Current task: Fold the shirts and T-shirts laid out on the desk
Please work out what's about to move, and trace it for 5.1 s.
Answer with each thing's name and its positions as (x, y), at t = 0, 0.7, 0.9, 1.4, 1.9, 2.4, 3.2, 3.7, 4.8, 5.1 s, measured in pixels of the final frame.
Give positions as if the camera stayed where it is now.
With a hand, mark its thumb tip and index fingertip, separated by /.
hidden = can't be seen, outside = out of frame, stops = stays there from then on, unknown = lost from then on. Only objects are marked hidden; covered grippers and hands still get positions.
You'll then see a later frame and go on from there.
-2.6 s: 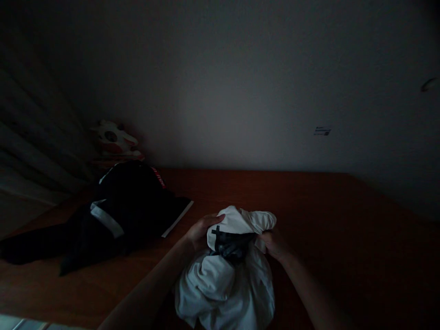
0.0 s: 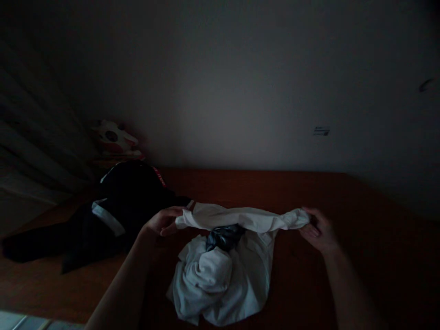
white T-shirt with dark print: (225, 251) (219, 238) (219, 237) (221, 235) (224, 234) (245, 226) (246, 227) (243, 227) (240, 223) (239, 223)
left hand: (181, 206)/(178, 209) (209, 212)/(209, 206) (212, 220)/(213, 206) (211, 211)/(205, 203) (211, 213)/(209, 205) (209, 212)/(207, 204) (195, 204)/(197, 202) (231, 235)/(233, 232) (244, 229)/(245, 230) (235, 219)/(237, 223)
right hand: (303, 208)/(311, 221) (257, 216)/(256, 206) (246, 223)/(243, 210) (301, 204)/(315, 196) (264, 217)/(268, 207) (292, 205)/(288, 203) (273, 209)/(273, 204) (242, 237)/(241, 220) (245, 217)/(240, 220) (243, 234)/(241, 225)

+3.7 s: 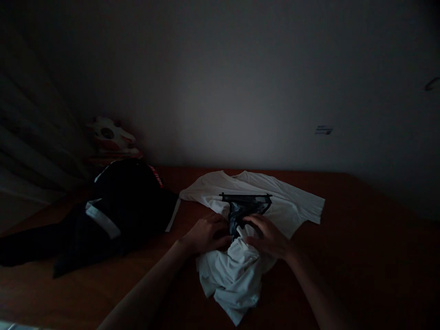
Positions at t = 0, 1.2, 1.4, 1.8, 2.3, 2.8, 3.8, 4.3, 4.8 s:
left hand: (231, 238)/(233, 234) (244, 232)/(245, 233) (235, 221)/(236, 225) (217, 208)/(220, 212) (198, 200)/(197, 221) (195, 205)/(195, 202) (220, 220)/(223, 208) (199, 195)/(200, 191) (216, 210)/(217, 205)
right hand: (242, 240)/(241, 222) (245, 219)/(240, 222) (243, 236)/(241, 227) (268, 227)/(256, 221) unknown

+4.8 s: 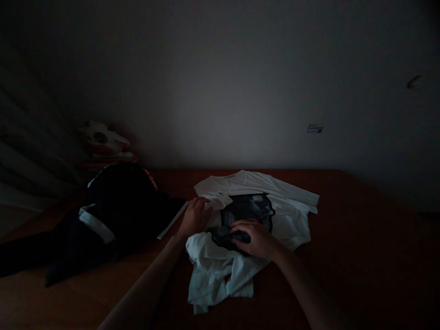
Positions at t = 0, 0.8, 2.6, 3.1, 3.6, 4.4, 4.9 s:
white T-shirt with dark print: (242, 225) (243, 226) (245, 229) (246, 230) (241, 228) (241, 229) (240, 244)
left hand: (212, 211)/(212, 205) (215, 210)/(209, 214) (191, 186)/(189, 187) (207, 198)/(208, 193) (207, 193)/(202, 185) (199, 258)/(201, 242) (169, 259)/(168, 243)
right hand: (234, 241)/(230, 236) (234, 240)/(230, 235) (299, 205)/(300, 202) unknown

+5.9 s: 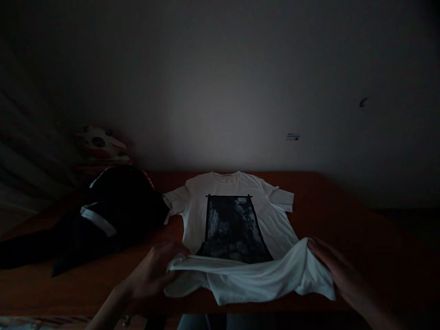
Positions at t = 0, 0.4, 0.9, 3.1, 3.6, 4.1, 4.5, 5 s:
white T-shirt with dark print: (233, 238) (231, 231) (231, 229) (233, 233) (234, 233) (235, 238) stops
left hand: (178, 269)/(187, 258) (187, 223)/(186, 218) (189, 252)/(191, 234) (176, 232)/(179, 227) (175, 252)/(174, 257) (156, 271)/(160, 270) (179, 200)/(184, 198) (175, 196)/(174, 194)
right hand: (308, 240)/(302, 243) (294, 221)/(289, 225) (283, 247)/(275, 225) (295, 237)/(292, 232) (301, 260)/(306, 259) (317, 265)/(317, 259) (264, 232)/(262, 226) (256, 234)/(254, 233)

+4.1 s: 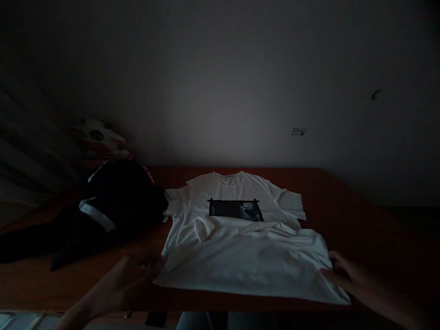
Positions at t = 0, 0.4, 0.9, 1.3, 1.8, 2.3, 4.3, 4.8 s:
left hand: (156, 268)/(160, 267) (180, 196)/(184, 193) (176, 191)/(174, 189) (173, 182)/(170, 181) (187, 180)/(188, 174) (198, 224)/(195, 210) unknown
right hand: (322, 264)/(321, 257) (267, 229)/(265, 223) (258, 231)/(256, 230) (203, 234)/(211, 215) (191, 276)/(189, 269) (223, 203)/(226, 203) (199, 227)/(201, 218) (224, 199)/(223, 200)

